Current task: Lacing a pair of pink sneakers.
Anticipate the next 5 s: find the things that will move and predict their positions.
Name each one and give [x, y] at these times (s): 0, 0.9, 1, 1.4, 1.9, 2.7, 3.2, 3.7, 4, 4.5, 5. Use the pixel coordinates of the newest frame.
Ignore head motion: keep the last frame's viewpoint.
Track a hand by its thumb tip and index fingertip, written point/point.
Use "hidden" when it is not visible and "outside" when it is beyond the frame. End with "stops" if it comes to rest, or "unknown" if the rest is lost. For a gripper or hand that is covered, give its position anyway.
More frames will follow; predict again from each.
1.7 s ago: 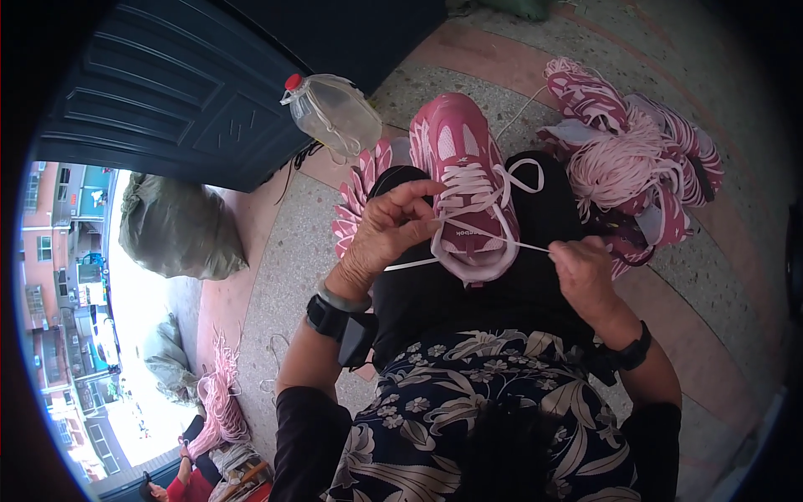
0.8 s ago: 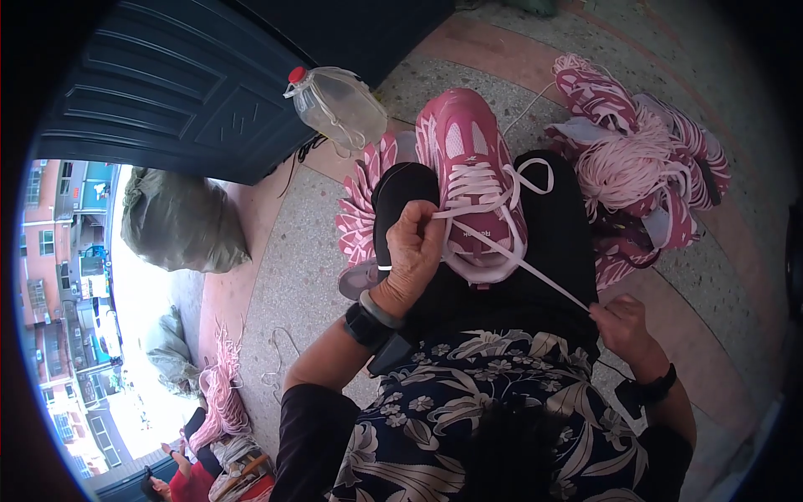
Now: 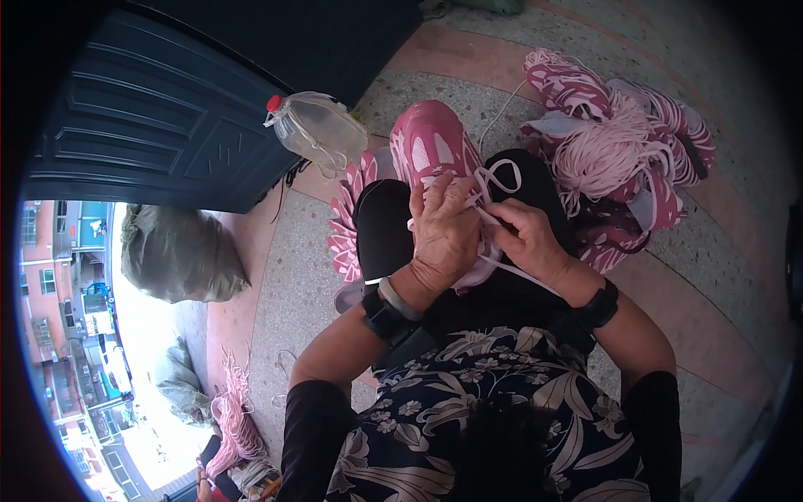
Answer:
pink sneaker upper: [439, 176] [449, 194] [446, 194] [448, 195] [448, 195] [446, 198] [447, 197] [451, 195] [456, 193] stops
pale pink shoelace: [484, 191] [452, 213] [449, 214] [451, 216] [450, 215] [449, 204] [450, 204] [453, 207] [461, 202] [468, 200] [472, 200]
left hand: [474, 227]/[475, 218] [350, 274]/[341, 260] [371, 271]/[364, 245] [394, 268]/[398, 259] [319, 271]/[321, 267] [398, 245]/[404, 253] [394, 250]/[397, 255] [402, 239]/[408, 238] [410, 227]/[417, 234] [426, 223]/[432, 229] [431, 228]/[435, 230]
right hand: [493, 232]/[484, 203] [496, 211]/[506, 194] [492, 235]/[505, 210] [540, 278]/[538, 280] [639, 191]/[651, 196] [492, 209]/[483, 209] [489, 209]/[482, 207] [496, 220]/[504, 215] [498, 234]/[506, 216] [522, 221]/[530, 212] [455, 252]/[451, 245]

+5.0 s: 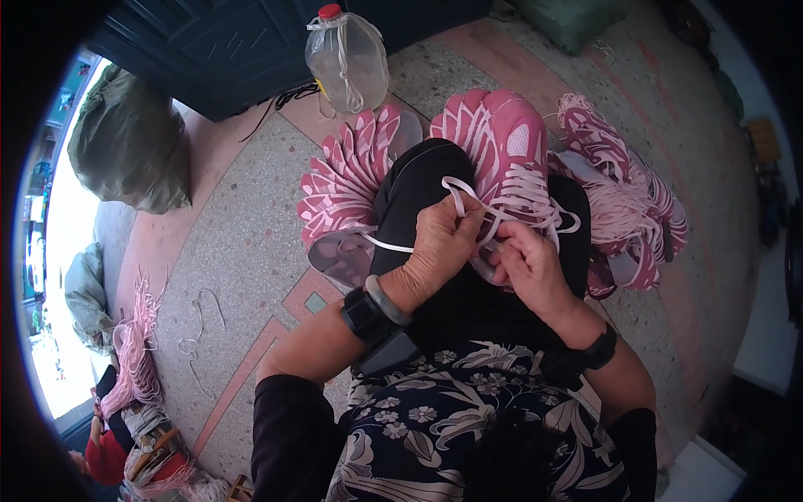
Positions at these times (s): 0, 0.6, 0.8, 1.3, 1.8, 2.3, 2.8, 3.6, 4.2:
pink sneaker upper: [518, 186] [514, 187] [512, 189] [509, 186] [499, 181] [492, 189] [509, 195] [506, 190] [501, 175]
pale pink shoelace: [519, 201] [516, 197] [511, 203] [508, 198] [500, 188] [505, 216] [511, 212] stops
pink sneaker upper: [341, 255] [341, 255] [341, 255] [341, 255] [341, 255] [341, 255] [330, 254] [295, 215] [444, 123]
left hand: [481, 212]/[480, 216] [486, 208]/[489, 210] [470, 200]/[476, 201] [521, 247]/[526, 238] [522, 232]/[523, 230] [415, 263]/[416, 271] [300, 251]/[294, 237] [233, 190]/[241, 195] [399, 92]/[389, 73]
right hand: [499, 246]/[494, 237] [497, 233]/[490, 236] [542, 286]/[537, 287] [540, 255]/[557, 232] [532, 244]/[550, 219] [524, 250]/[538, 216] [550, 248]/[556, 222] [541, 252]/[556, 222] [550, 213]/[545, 209]

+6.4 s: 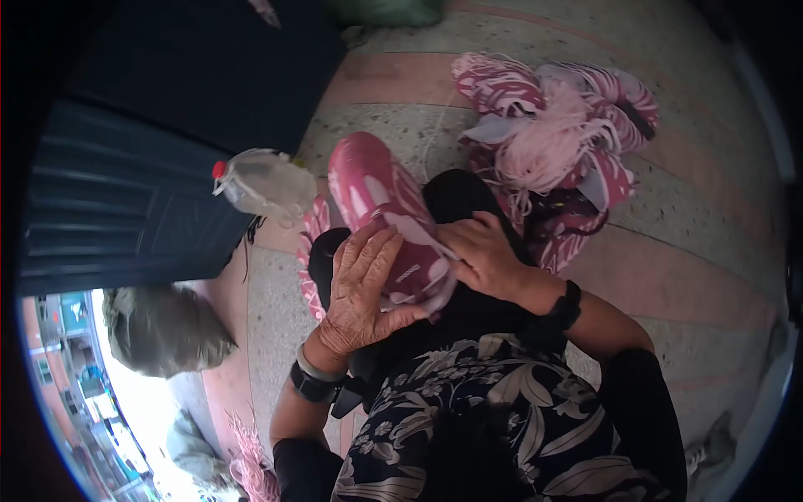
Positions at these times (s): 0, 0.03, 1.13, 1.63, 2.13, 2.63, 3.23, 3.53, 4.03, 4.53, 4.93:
pink sneaker upper: [391, 226] [391, 225] [382, 249] [388, 223] [396, 222] [396, 222] [396, 222] [388, 219] [397, 218] [400, 215] [410, 198]
pale pink shoelace: hidden hidden hidden [479, 172] [440, 171] [399, 201] [400, 202] [380, 200] [387, 209] [390, 209] [417, 206]
left hand: [421, 299]/[396, 241] [431, 302]/[409, 236] [418, 304]/[429, 267] [425, 260]/[408, 177] [302, 282]/[310, 280] [371, 223]/[373, 219] [357, 234]/[361, 236] [379, 213]/[376, 210] [367, 220]/[362, 216] [384, 228]/[372, 215] [415, 220]/[398, 208]
right hand: [460, 261]/[443, 230] [456, 264]/[440, 232] [511, 185]/[509, 185] [433, 244]/[440, 230] [627, 72]/[628, 74] [436, 168]/[424, 146] [460, 158]/[460, 152] [386, 202]/[378, 196] [406, 205]/[405, 202] [408, 205]/[412, 202] [430, 202]/[436, 203]

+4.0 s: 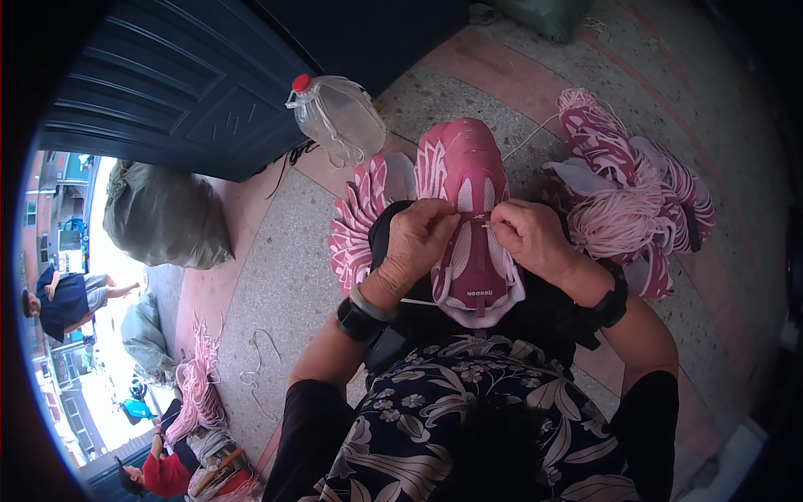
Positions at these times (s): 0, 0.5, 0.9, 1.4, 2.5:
pink sneaker upper: [477, 226] [477, 221] [492, 208] [490, 199] [480, 229]
pale pink shoelace: [479, 218] [477, 216] [498, 223] hidden [494, 226]
left hand: [454, 218]/[450, 212] [462, 230]/[456, 213] [490, 233]/[479, 215] [496, 226]/[490, 214] [437, 240]/[445, 225]
right hand: [499, 224]/[499, 221] [496, 222]/[499, 220] [513, 226]/[516, 229] [505, 210]/[507, 207] [583, 231]/[585, 219]

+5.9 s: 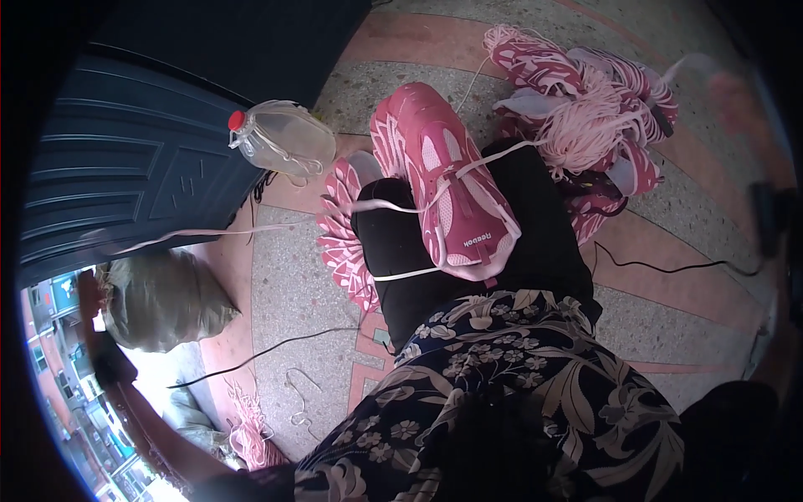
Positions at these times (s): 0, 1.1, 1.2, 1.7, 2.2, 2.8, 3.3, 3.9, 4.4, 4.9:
pale pink shoelace: [449, 178] [452, 164] [450, 164] [442, 175] [442, 189] [435, 206] [423, 181] [431, 171] [436, 168] [438, 169]
left hand: [187, 252]/[192, 253] [442, 213]/[449, 192] [443, 212]/[450, 192] [428, 209]/[426, 200] [411, 210]/[415, 209] [429, 221]/[431, 214] [427, 198]/[430, 202] [422, 184]/[420, 187] [437, 180]/[425, 182] [456, 206]/[427, 175]
right hand: [678, 85]/[675, 92] [470, 160]/[468, 162] [468, 161]/[469, 162] [456, 170]/[455, 160] [472, 221]/[480, 163] [481, 224]/[474, 190] [466, 218]/[457, 178] [462, 218]/[459, 172] [460, 214]/[457, 170] [467, 176]/[463, 162]

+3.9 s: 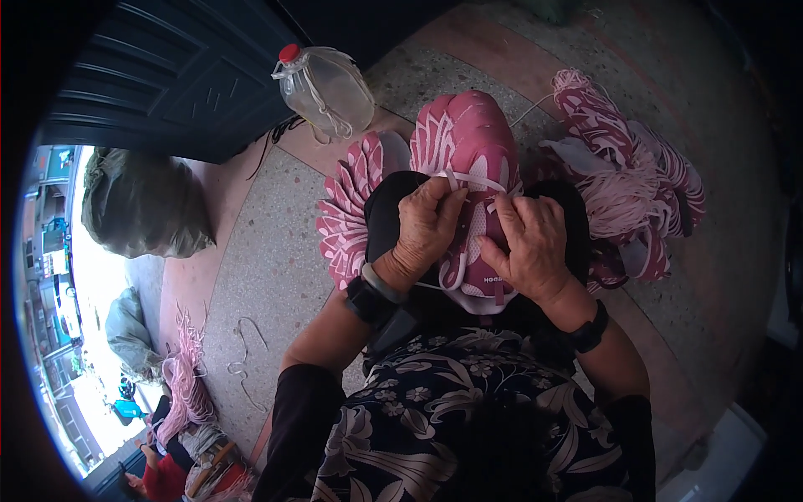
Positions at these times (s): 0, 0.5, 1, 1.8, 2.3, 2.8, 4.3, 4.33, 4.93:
pale pink shoelace: [474, 183] [481, 183] [483, 185] [471, 185] [470, 185] [472, 176] [504, 263] [499, 256] [494, 221]
left hand: [459, 192]/[456, 194] [476, 194]/[464, 191] [484, 227]/[469, 185] [459, 216]/[448, 185] [466, 220]/[454, 186] [453, 204]/[462, 191] [460, 203]/[471, 180] [461, 201]/[478, 182] [460, 220]/[459, 210]
right hand: [485, 241]/[502, 196] [485, 237]/[502, 193] [507, 203]/[509, 188] [463, 210]/[492, 188] [471, 212]/[493, 185] [480, 202]/[499, 170] [562, 325]/[565, 329] [547, 312]/[547, 319] [630, 323]/[628, 328]

